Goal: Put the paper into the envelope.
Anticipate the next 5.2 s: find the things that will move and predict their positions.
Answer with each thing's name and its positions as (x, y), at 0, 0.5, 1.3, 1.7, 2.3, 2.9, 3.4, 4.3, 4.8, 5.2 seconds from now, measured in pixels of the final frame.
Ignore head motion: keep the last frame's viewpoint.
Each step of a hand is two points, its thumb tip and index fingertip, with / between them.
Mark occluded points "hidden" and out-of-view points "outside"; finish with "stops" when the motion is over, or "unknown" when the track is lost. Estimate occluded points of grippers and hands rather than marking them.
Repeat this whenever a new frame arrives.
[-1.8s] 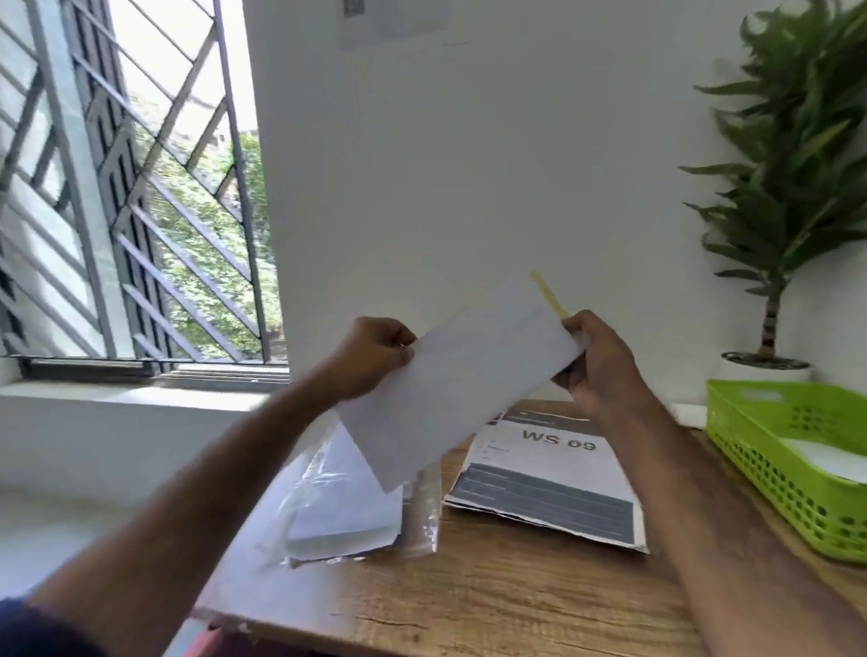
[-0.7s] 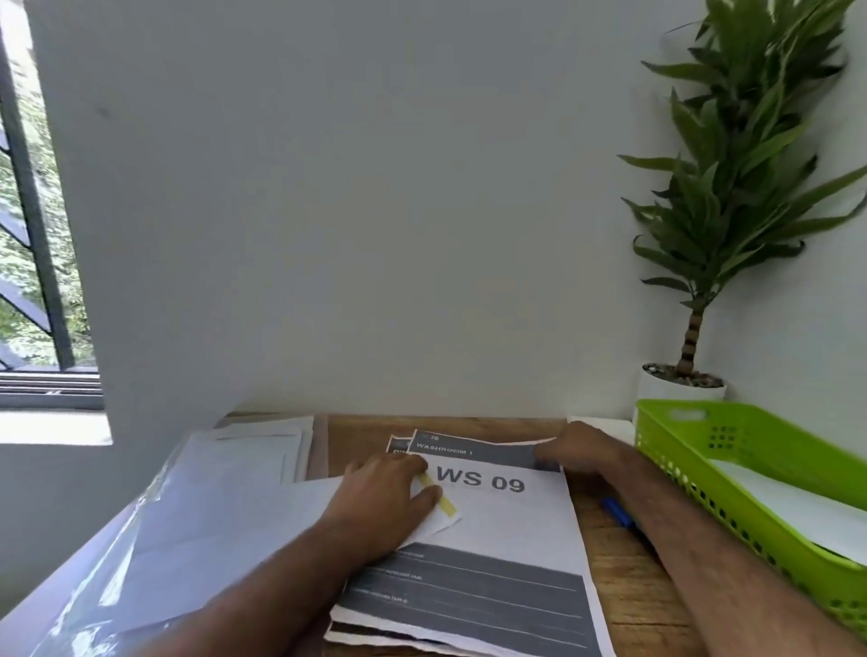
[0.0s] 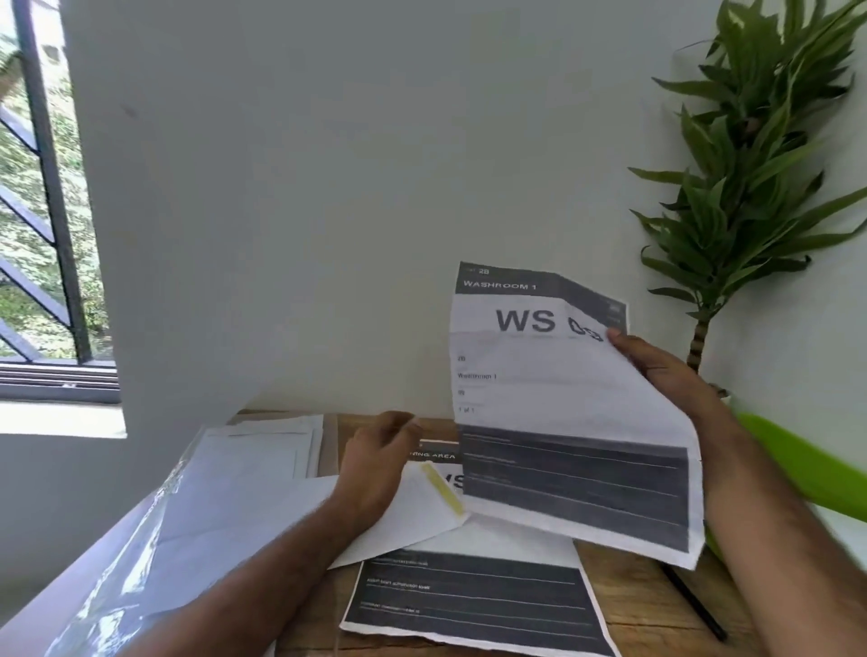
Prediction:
printed sheet marked WS 09: (569, 410) (463, 530) (453, 507) (453, 514) (454, 510) (462, 494) (448, 487) (440, 469) (454, 459) (455, 446)
left hand: (419, 416)/(422, 428) (391, 440)/(397, 429) (375, 419)/(386, 409) (384, 420)/(393, 413) (394, 416)/(389, 402) (403, 414)/(394, 391) (378, 421)/(390, 406) (390, 415)/(378, 372) (381, 417)/(395, 406) (350, 400)/(380, 399)
right hand: (606, 337)/(583, 345) (500, 432)/(491, 434) (511, 407)/(498, 398) (501, 413)/(492, 403) (494, 404)/(495, 400) (500, 421)/(496, 402) (511, 410)/(497, 398) (488, 417)/(488, 402) (509, 411)/(499, 400) (527, 404)/(508, 396)

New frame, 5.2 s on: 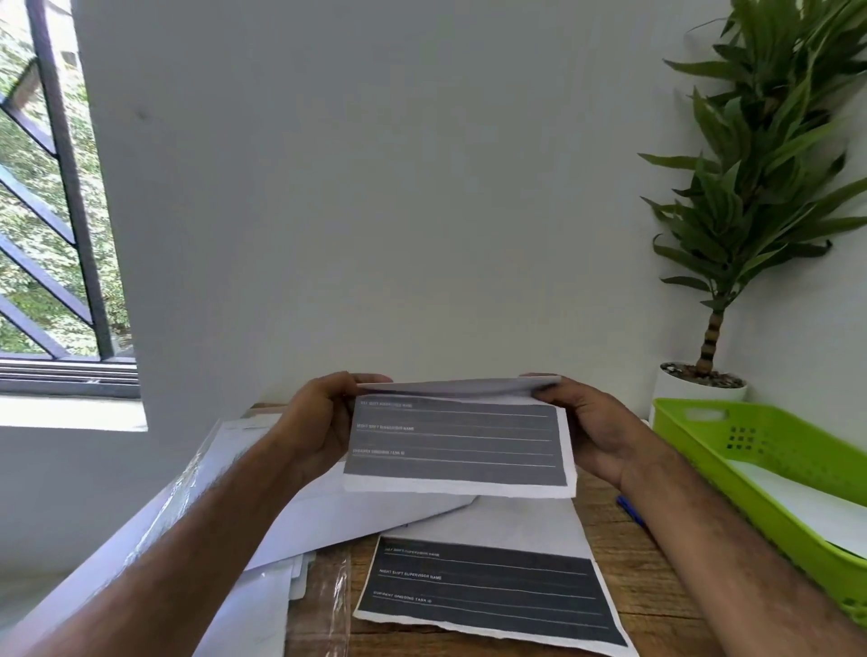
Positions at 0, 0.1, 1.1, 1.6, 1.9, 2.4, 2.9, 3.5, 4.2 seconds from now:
white envelope with yellow flap strip: (341, 508) (341, 508) (341, 508) (341, 508) (341, 508) (341, 508) (341, 508) (361, 516) (339, 454)
printed sheet marked WS 09: (461, 436) (461, 442) (453, 419) (450, 406) (452, 414) (454, 405) (433, 403) (488, 403) (485, 465)
left hand: (358, 392)/(387, 390) (364, 388)/(389, 393) (384, 411)/(400, 403) (388, 407)/(393, 402) (391, 430)/(399, 393) (370, 411)/(398, 400) (381, 403)/(377, 382) (431, 516)/(407, 422) (416, 489)/(409, 473)
right hand: (534, 395)/(515, 386) (551, 391)/(515, 390) (514, 415)/(504, 404) (513, 393)/(499, 398) (504, 422)/(498, 402) (512, 419)/(505, 402) (493, 421)/(481, 401) (541, 407)/(541, 407) (532, 449)/(533, 448)

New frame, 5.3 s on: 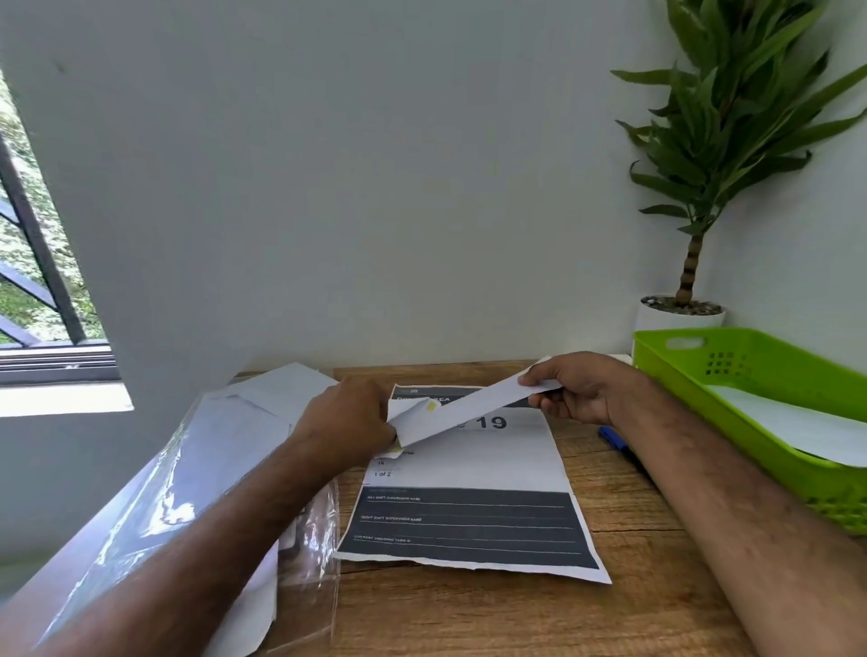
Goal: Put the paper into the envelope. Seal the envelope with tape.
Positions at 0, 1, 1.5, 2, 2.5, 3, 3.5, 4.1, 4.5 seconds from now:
white envelope with yellow flap strip: (309, 404) (297, 398) (379, 350) (383, 372) (402, 358) (440, 440) stops
printed sheet marked WS 09: (467, 408) (427, 390) hidden hidden hidden hidden hidden hidden hidden
left hand: (385, 427)/(378, 427) (393, 378)/(377, 396) (446, 381)/(432, 398) (459, 396)/(448, 408) (392, 365)/(408, 400) (439, 383)/(414, 444) outside outside outside
right hand: (521, 384)/(522, 388) (444, 377)/(441, 388) (450, 366)/(435, 361) (452, 406)/(435, 395) (460, 358)/(466, 350) (585, 402)/(571, 377) outside outside outside

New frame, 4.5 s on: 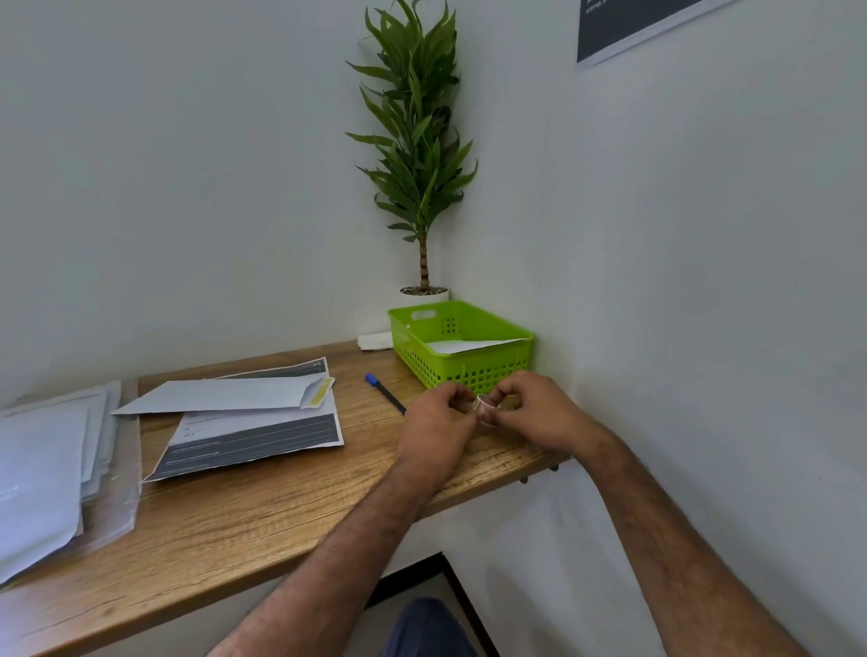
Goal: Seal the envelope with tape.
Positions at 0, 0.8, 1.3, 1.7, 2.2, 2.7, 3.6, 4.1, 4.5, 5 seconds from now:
white envelope with yellow flap strip: (225, 394) (225, 394) (225, 394) (225, 394) (225, 394) (225, 394) (221, 398) (237, 397) (242, 424) (253, 426)
small reddish stamp sticker: hidden hidden (471, 403) (413, 389) (228, 320) (210, 366) (235, 375) (240, 346) (218, 337) (212, 357)
left hand: (479, 406)/(473, 395) (473, 415)/(476, 415) (464, 402)/(460, 401) (398, 396)/(398, 393) (229, 331)/(230, 325) (203, 370)/(197, 365) (180, 393)/(161, 387) (200, 378)/(208, 370) (198, 380)/(201, 371) (214, 388)/(233, 369)
right hand: (474, 410)/(485, 409) (494, 395)/(482, 412) (497, 413)/(477, 405) (476, 421)/(470, 407) (221, 318)/(230, 315) (219, 371)/(218, 365) (230, 378)/(238, 375) (228, 347)/(237, 353) (211, 329)/(225, 335) (209, 360)/(220, 361)

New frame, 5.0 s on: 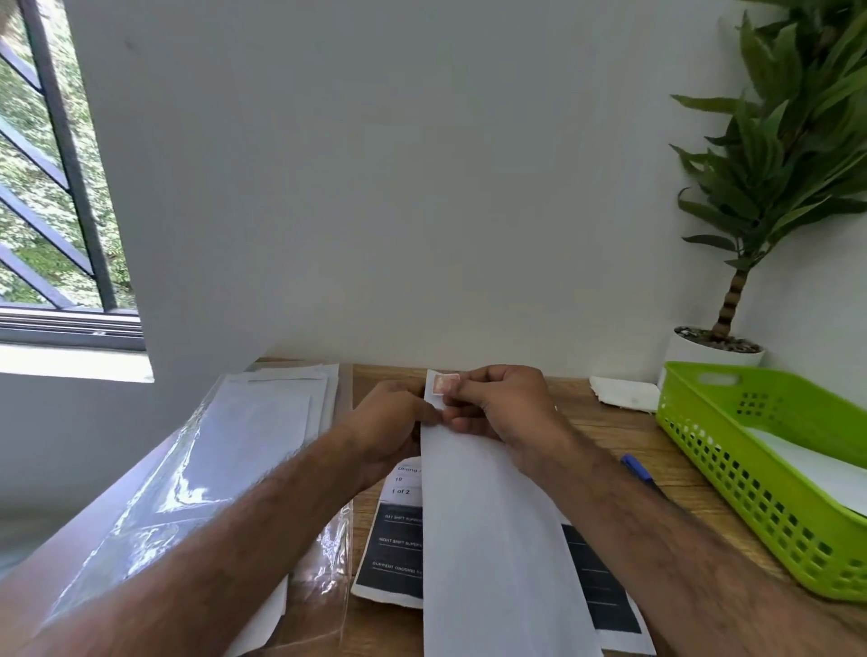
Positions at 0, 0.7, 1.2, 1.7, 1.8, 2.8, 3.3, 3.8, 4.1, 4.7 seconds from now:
white envelope with yellow flap strip: (494, 522) (498, 530) (499, 531) (502, 530) (503, 526) (469, 525) (465, 516) (418, 428) (504, 328) (457, 344)
small reddish stamp sticker: (444, 385) (448, 386) (448, 386) (448, 385) (446, 383) (440, 375) (418, 364) (319, 336) (549, 245) (572, 327)
left hand: (437, 425)/(460, 404) (448, 422)/(466, 401) (445, 419)/(466, 399) (449, 420)/(473, 405) (443, 417)/(471, 400) (428, 365)/(447, 379) (405, 354)/(424, 368) (339, 337)/(346, 344) (428, 352)/(438, 363) (348, 332)/(357, 326)
right hand: (441, 390)/(451, 391) (440, 388)/(451, 391) (442, 389)/(453, 392) (443, 388)/(463, 390) (442, 374)/(477, 365) (434, 380)/(451, 370) (448, 361)/(478, 328) (448, 408)/(438, 388) (500, 353)/(506, 344) (458, 410)/(453, 402)

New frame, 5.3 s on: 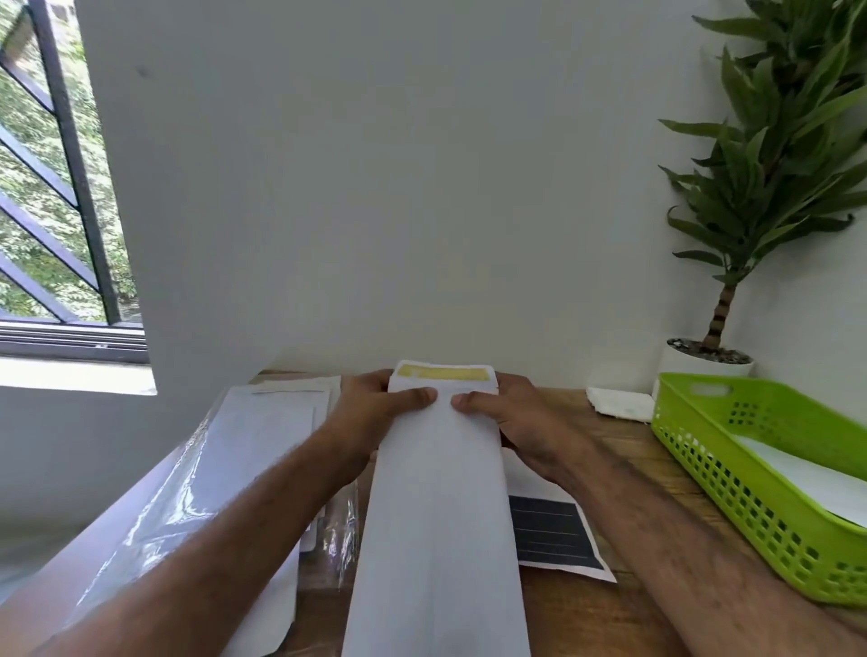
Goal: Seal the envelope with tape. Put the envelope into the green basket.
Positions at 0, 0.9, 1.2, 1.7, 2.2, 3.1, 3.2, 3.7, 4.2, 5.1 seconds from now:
white envelope with yellow flap strip: (438, 515) (428, 526) (430, 525) (442, 530) (429, 526) outside outside outside (860, 478) (854, 499)
left hand: (430, 400)/(429, 393) (387, 373)/(415, 385) (428, 386)/(416, 387) (436, 390)/(439, 384) (463, 352)/(471, 360) outside (847, 412)/outside (796, 513)/(806, 467) (793, 536)/(819, 479) (735, 523)/(749, 455)
right hand: (452, 398)/(446, 386) (473, 391)/(450, 383) (450, 386)/(452, 387) (445, 394)/(464, 396) (480, 376)/(486, 380) outside outside outside outside outside/(858, 493)

